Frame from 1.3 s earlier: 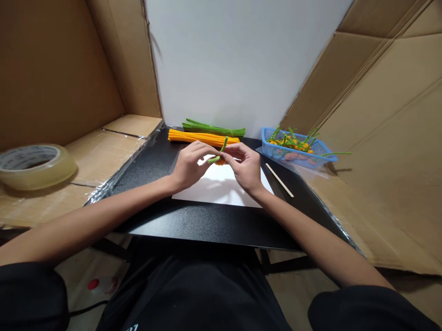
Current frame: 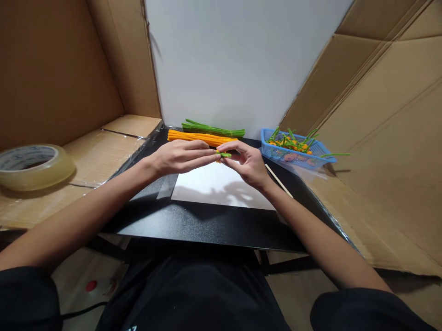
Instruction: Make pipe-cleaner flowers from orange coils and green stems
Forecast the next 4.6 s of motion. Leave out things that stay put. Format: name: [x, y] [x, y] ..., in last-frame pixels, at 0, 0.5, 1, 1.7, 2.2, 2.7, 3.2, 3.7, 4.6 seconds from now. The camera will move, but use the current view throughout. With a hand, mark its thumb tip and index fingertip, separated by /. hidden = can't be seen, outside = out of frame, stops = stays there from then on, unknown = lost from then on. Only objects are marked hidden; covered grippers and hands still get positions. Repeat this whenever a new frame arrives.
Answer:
left hand: [210, 164]/[217, 162] [215, 167]/[214, 168] [219, 154]/[216, 155] [224, 156]/[218, 148] [225, 154]/[223, 150] [226, 156]/[221, 148] [223, 155]/[221, 149] [223, 156]/[222, 156] [225, 156]/[223, 158]
right hand: [220, 160]/[220, 153] [219, 162]/[217, 156] [222, 160]/[223, 149] [228, 148]/[230, 147] [226, 150]/[228, 150] [229, 153]/[227, 153] [229, 157]/[226, 156] [229, 155]/[224, 155] [223, 157]/[224, 155]

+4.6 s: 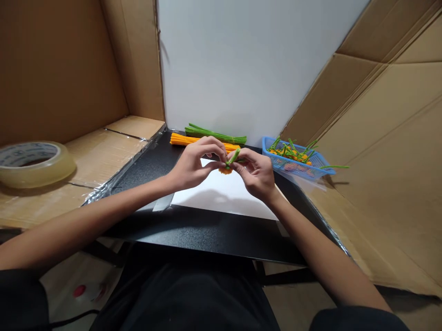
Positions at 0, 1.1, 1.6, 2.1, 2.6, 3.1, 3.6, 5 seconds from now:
orange pipe-cleaner flower with green stem: [227, 165] [231, 159] [226, 165] [214, 157] [213, 157] [213, 159] [215, 166] [206, 170]
left hand: [230, 164]/[227, 165] [233, 161]/[225, 163] [225, 159]/[220, 162] [227, 157]/[215, 155] [223, 160]/[212, 156] [226, 165]/[220, 160] [223, 150]/[221, 162] [224, 150]/[207, 171]
right hand: [227, 165]/[228, 163] [236, 166]/[231, 164] [230, 164]/[228, 164] [223, 164]/[226, 155] [226, 166]/[222, 164] [220, 167]/[221, 162] [220, 171]/[222, 163] [214, 176]/[216, 180]

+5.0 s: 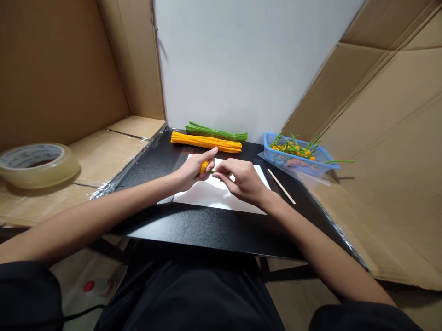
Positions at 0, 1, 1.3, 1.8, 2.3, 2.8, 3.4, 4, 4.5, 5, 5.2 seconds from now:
orange pipe-cleaner flower with green stem: [206, 167] [214, 154] [215, 158] [219, 160] [219, 161] [220, 161] [219, 162] [219, 162] [218, 162] [222, 172] [224, 172]
left hand: [223, 147]/[207, 169] [219, 158]/[218, 150] [221, 166]/[218, 154] [221, 165]/[218, 155] [225, 161]/[219, 157] [226, 161]/[215, 158] [222, 159]/[217, 158] [226, 162]/[216, 158] [223, 157]/[219, 158] [227, 162]/[225, 174] [229, 164]/[229, 174]
right hand: [214, 174]/[216, 177] [223, 158]/[222, 167] [220, 162]/[221, 163] [225, 157]/[223, 159] [222, 162]/[222, 162] [221, 161]/[221, 162] [216, 161]/[224, 163] [218, 164]/[223, 164] [219, 163]/[221, 160] [224, 176]/[225, 171] [226, 172]/[226, 169]

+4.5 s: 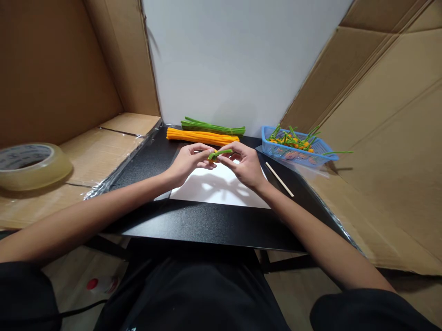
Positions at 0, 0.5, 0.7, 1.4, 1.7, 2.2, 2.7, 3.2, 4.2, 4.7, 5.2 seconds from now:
orange pipe-cleaner flower with green stem: [214, 156] [218, 167] [220, 167] [219, 166] [217, 159] [216, 154] [220, 150] [219, 151] [218, 151] [218, 152] [217, 155]
left hand: [219, 151]/[215, 152] [223, 156]/[222, 169] [225, 158]/[226, 168] [224, 157]/[225, 169] [222, 151]/[221, 161] [215, 147]/[210, 147] [220, 152]/[216, 154] [219, 154]/[214, 154] [213, 156]/[211, 156] [215, 156]/[212, 155] [220, 156]/[213, 157]
right hand: [215, 157]/[217, 155] [220, 170]/[221, 166] [222, 166]/[223, 163] [226, 161]/[226, 159] [217, 162]/[219, 154] [216, 158]/[219, 155] [225, 155]/[221, 156] [223, 154]/[219, 151] [216, 154]/[218, 157] [215, 156]/[217, 157] [213, 157]/[216, 158]

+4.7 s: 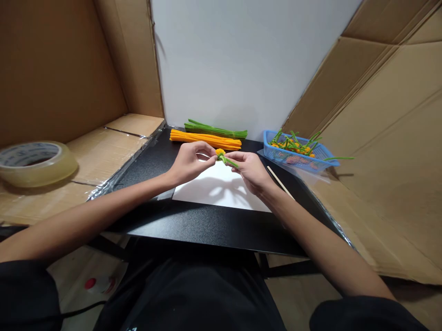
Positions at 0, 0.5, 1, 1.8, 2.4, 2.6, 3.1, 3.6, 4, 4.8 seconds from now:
orange pipe-cleaner flower with green stem: [221, 154] [220, 158] [221, 157] [219, 156] [211, 164] [210, 162] [204, 162] [222, 153] hidden hidden
left hand: [218, 158]/[216, 158] [224, 158]/[216, 159] [224, 158]/[217, 157] [224, 160]/[219, 152] [218, 162]/[213, 160] [216, 154]/[212, 158] [211, 135]/[199, 163] [216, 140]/[221, 151] [196, 141]/[196, 131] [192, 135]/[196, 133]
right hand: [219, 159]/[220, 159] [216, 159]/[219, 161] [220, 157]/[222, 157] [221, 155]/[222, 156] [222, 159]/[218, 160] [223, 160]/[218, 161] [218, 165]/[215, 167] [240, 149]/[236, 153] [325, 147]/[322, 149] [224, 141]/[221, 128]

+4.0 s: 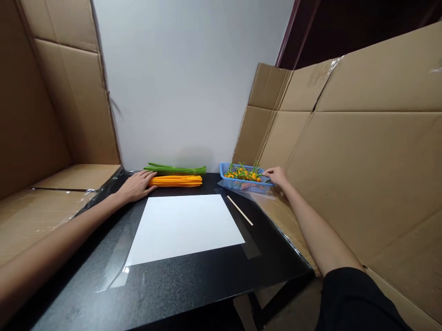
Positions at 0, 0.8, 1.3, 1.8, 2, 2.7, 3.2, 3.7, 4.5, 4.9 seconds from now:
bundle of orange pipe cleaners: [170, 181] [164, 179] [172, 182] [182, 178] stops
right hand: [263, 173]/[262, 174] [183, 182]/[180, 170] [191, 185]/[188, 180] [192, 186]/[194, 181] [196, 179]/[196, 177] [188, 181]/[186, 180] [189, 174]/[188, 178] [189, 183]/[189, 181] [190, 178]/[189, 177] [186, 178]/[185, 176]

